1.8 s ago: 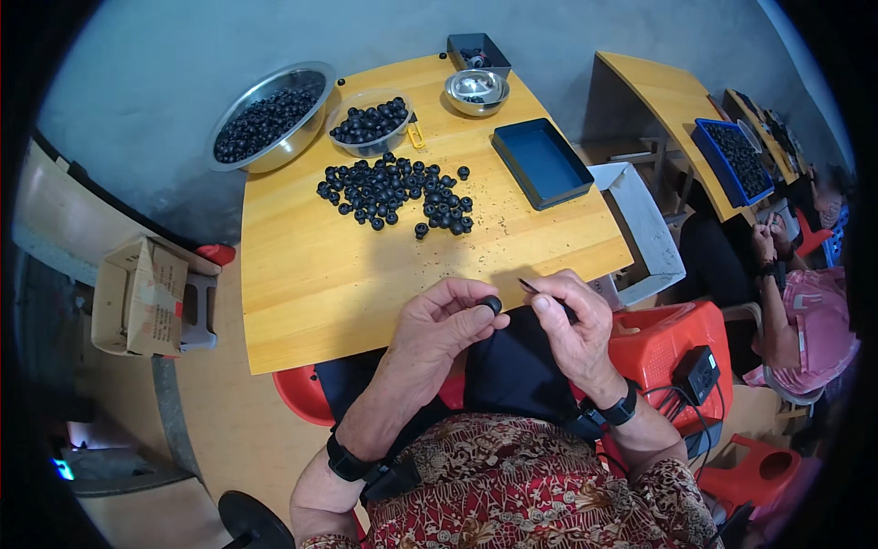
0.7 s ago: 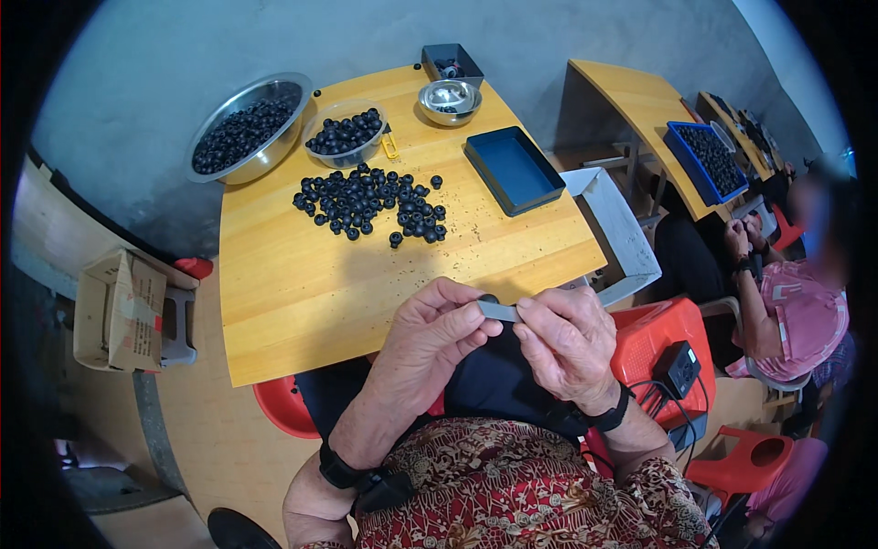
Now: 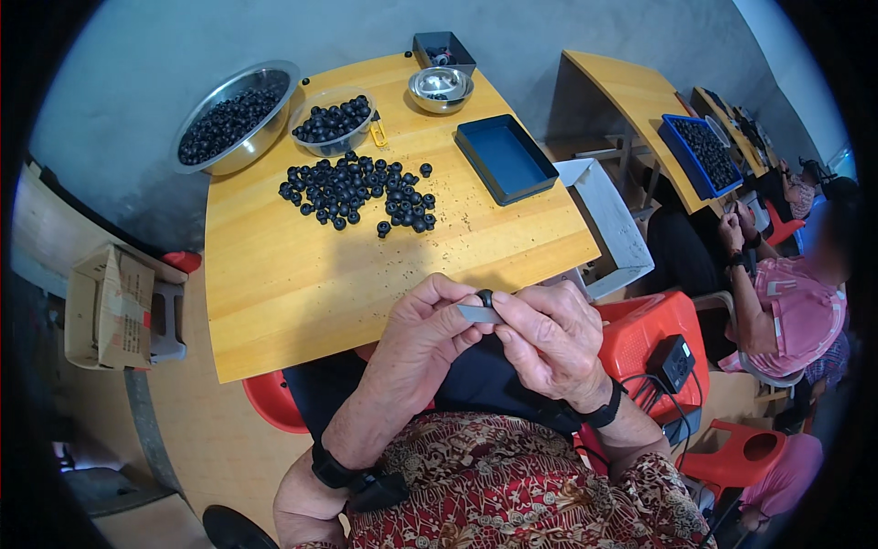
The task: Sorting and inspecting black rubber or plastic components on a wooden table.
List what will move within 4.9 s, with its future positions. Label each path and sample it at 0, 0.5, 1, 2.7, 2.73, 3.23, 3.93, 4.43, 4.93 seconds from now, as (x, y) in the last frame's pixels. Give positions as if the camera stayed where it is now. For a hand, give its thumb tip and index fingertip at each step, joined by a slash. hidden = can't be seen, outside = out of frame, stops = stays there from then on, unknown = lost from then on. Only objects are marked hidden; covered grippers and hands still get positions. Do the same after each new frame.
utility knife with blue and black handle: (494, 317) (500, 306) (495, 307) (504, 319) (504, 319) (513, 302) (501, 320) stops

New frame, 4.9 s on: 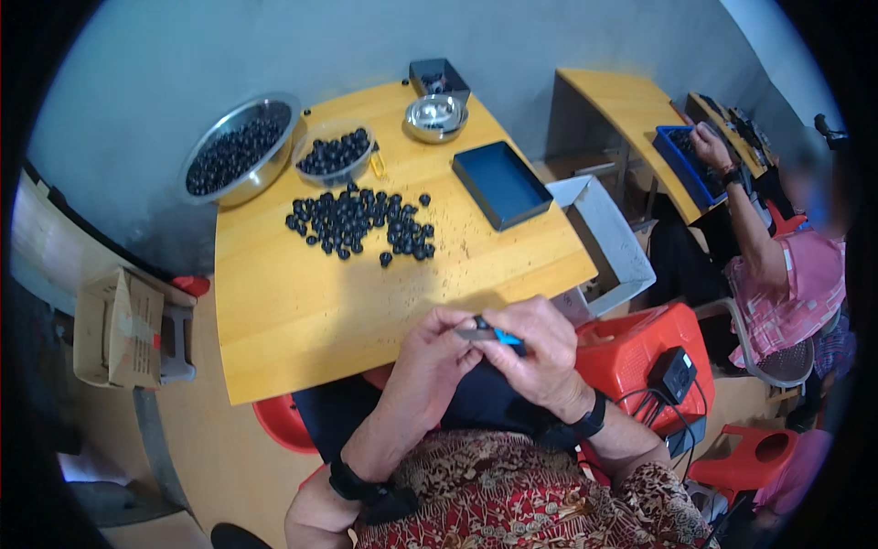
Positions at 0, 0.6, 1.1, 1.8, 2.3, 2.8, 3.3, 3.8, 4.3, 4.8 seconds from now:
utility knife with blue and black handle: (497, 335) (485, 338) (476, 340) (467, 347) (462, 346) (472, 343) (471, 343) (467, 343) (480, 325) (469, 338)
small round black component: (480, 323) (468, 322) (460, 332) (451, 335) (447, 334) (454, 331) (459, 328) (460, 324) (465, 315) (443, 331)
left hand: (466, 331)/(464, 320) (461, 327)/(457, 311) (452, 336)/(448, 318) (442, 346)/(435, 323) (436, 337)/(433, 320) (445, 341)/(445, 320) (448, 340)/(448, 322) (449, 340)/(453, 324) (448, 333)/(461, 329) (435, 341)/(443, 330)
right hand: (484, 342)/(492, 316) (480, 341)/(484, 318) (467, 349)/(474, 323) (460, 352)/(470, 340) (454, 359)/(464, 336) (462, 351)/(470, 328) (465, 349)/(470, 330) (473, 343)/(474, 332) (480, 327)/(482, 317) (465, 344)/(466, 331)

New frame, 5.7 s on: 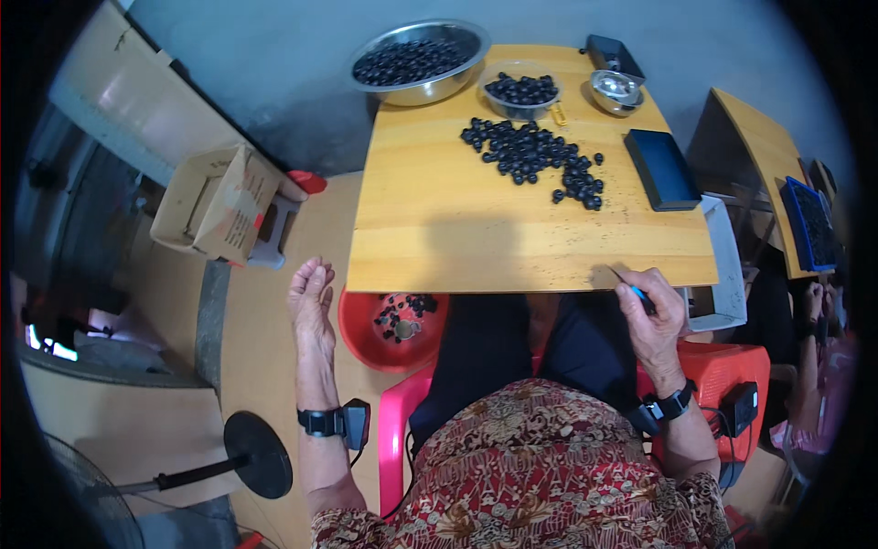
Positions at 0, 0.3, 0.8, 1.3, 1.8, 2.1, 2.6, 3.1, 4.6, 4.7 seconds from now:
utility knife with blue and black handle: (632, 288) (638, 285) (640, 284) (668, 284) (690, 297) (701, 316) (674, 322) (667, 314) (676, 320) (674, 320)
small round black component: (557, 195) (557, 195) (554, 199) (628, 262) (656, 284) (667, 301) (664, 300) stops
left hand: (321, 268)/(317, 260) (520, 204)/(515, 191) (555, 208)/(549, 194) (627, 274)/(623, 248) (652, 297)/(653, 271) (659, 311)/(663, 284) (653, 319)/(656, 287) (649, 307)/(650, 287) stops
right hand: (623, 287)/(625, 280) (630, 285)/(633, 276) (629, 285)/(633, 273) (656, 284)/(659, 269) (676, 297)/(683, 276) (686, 314)/(699, 294) (665, 334)/(690, 306) (660, 327)/(684, 301) (656, 322)/(685, 290) (655, 322)/(683, 290)

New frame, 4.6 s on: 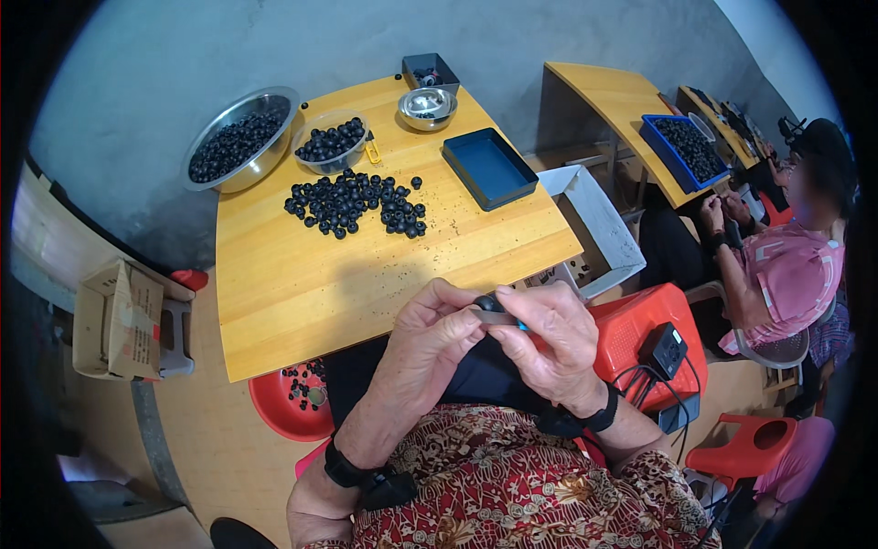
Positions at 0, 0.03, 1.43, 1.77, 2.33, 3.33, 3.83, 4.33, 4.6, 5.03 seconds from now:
utility knife with blue and black handle: (513, 321) (512, 321) (498, 317) (496, 323) (539, 292) (498, 327) (499, 320) (504, 325) (523, 306) (516, 307)
small round black component: (486, 303) (486, 304) (487, 305) (484, 311) (483, 310) (484, 307) (484, 304) (464, 300) (261, 304) (232, 393)
left hand: (470, 317)/(470, 296) (471, 318)/(469, 296) (467, 320)/(471, 302) (466, 323)/(472, 309) (468, 311)/(473, 305) (468, 313)/(469, 303) (466, 315)/(465, 301) (443, 300)/(448, 288) (249, 312)/(255, 289) (225, 395)/(225, 392)
right hand: (496, 328)/(507, 291) (496, 328)/(504, 291) (501, 328)/(506, 297) (499, 330)/(501, 302) (518, 298)/(527, 272) (496, 328)/(496, 302) (493, 323)/(497, 298) (496, 321)/(497, 312) (509, 306)/(512, 299) (498, 305)/(503, 300)

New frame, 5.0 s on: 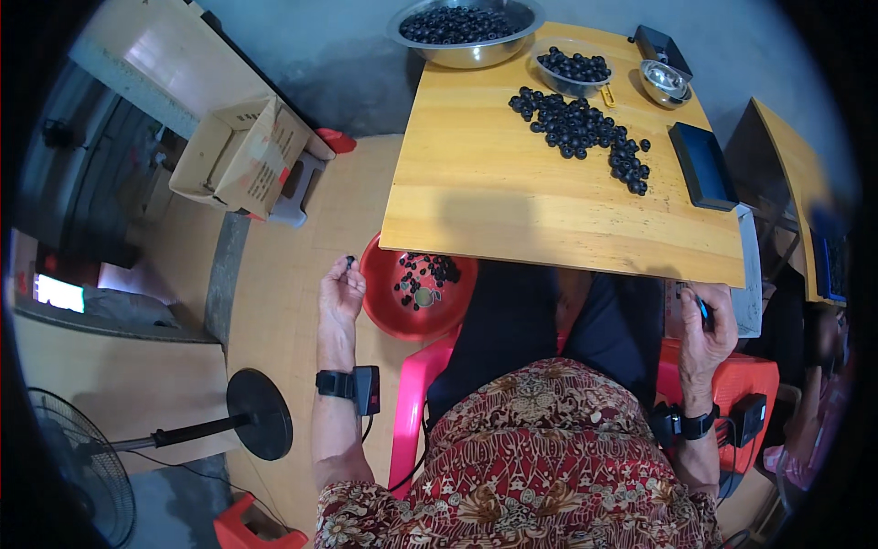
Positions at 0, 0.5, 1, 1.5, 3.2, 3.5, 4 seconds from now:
utility knife with blue and black handle: (700, 305) (698, 302) (686, 299) (695, 298) (671, 306) (667, 302) (674, 304)
small round black component: (350, 259) (378, 270) hidden hidden hidden hidden hidden
left hand: (341, 259)/(343, 256) (368, 265)/(367, 261) (466, 179)/(464, 167) (559, 166)/(560, 152) (656, 288)/(652, 282) stops
right hand: (686, 294)/(693, 292) (685, 290)/(690, 291) (676, 293)/(684, 291) (685, 291)/(692, 291) (658, 309)/(663, 289) (653, 307)/(660, 284) (661, 305)/(664, 285)

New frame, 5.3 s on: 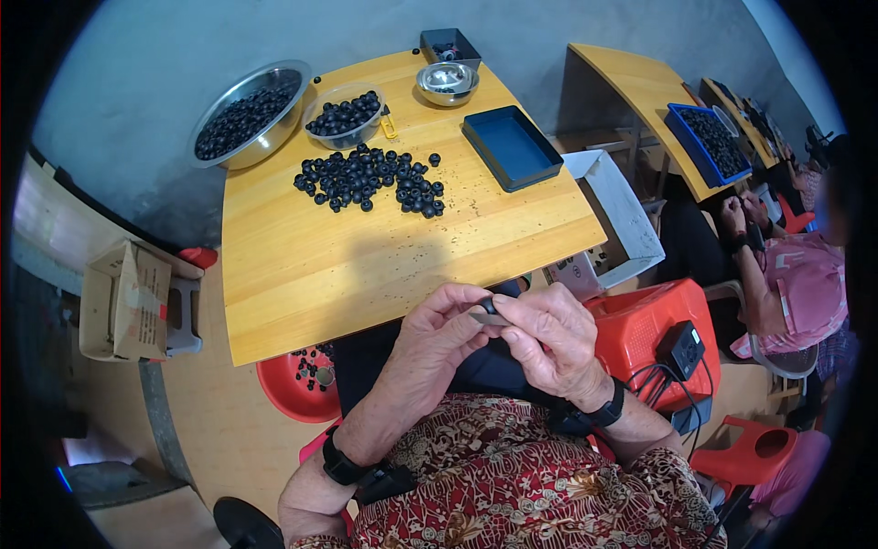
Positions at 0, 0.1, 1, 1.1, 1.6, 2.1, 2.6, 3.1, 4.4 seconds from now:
utility knife with blue and black handle: (502, 321) (507, 312) (498, 321) (496, 302) (509, 311) (498, 321) (493, 316) (523, 308) (510, 308)
small round black component: (490, 305) (488, 305) (483, 311) (496, 335) (480, 310) (484, 311) (477, 309) (479, 308) (484, 310)
left hand: (476, 313)/(484, 295) (476, 313)/(484, 297) (469, 319)/(475, 313) (479, 331)/(485, 324) (463, 312)/(469, 300) (469, 319)/(473, 306) (462, 320)/(466, 307) (465, 311)/(469, 303) (467, 308)/(471, 301)
right hand: (505, 328)/(506, 299) (511, 324)/(513, 295) (514, 324)/(507, 298) (516, 311)/(509, 283) (513, 320)/(517, 291) (511, 325)/(505, 300) (510, 316)/(502, 292) (506, 316)/(516, 278) (496, 319)/(497, 296)

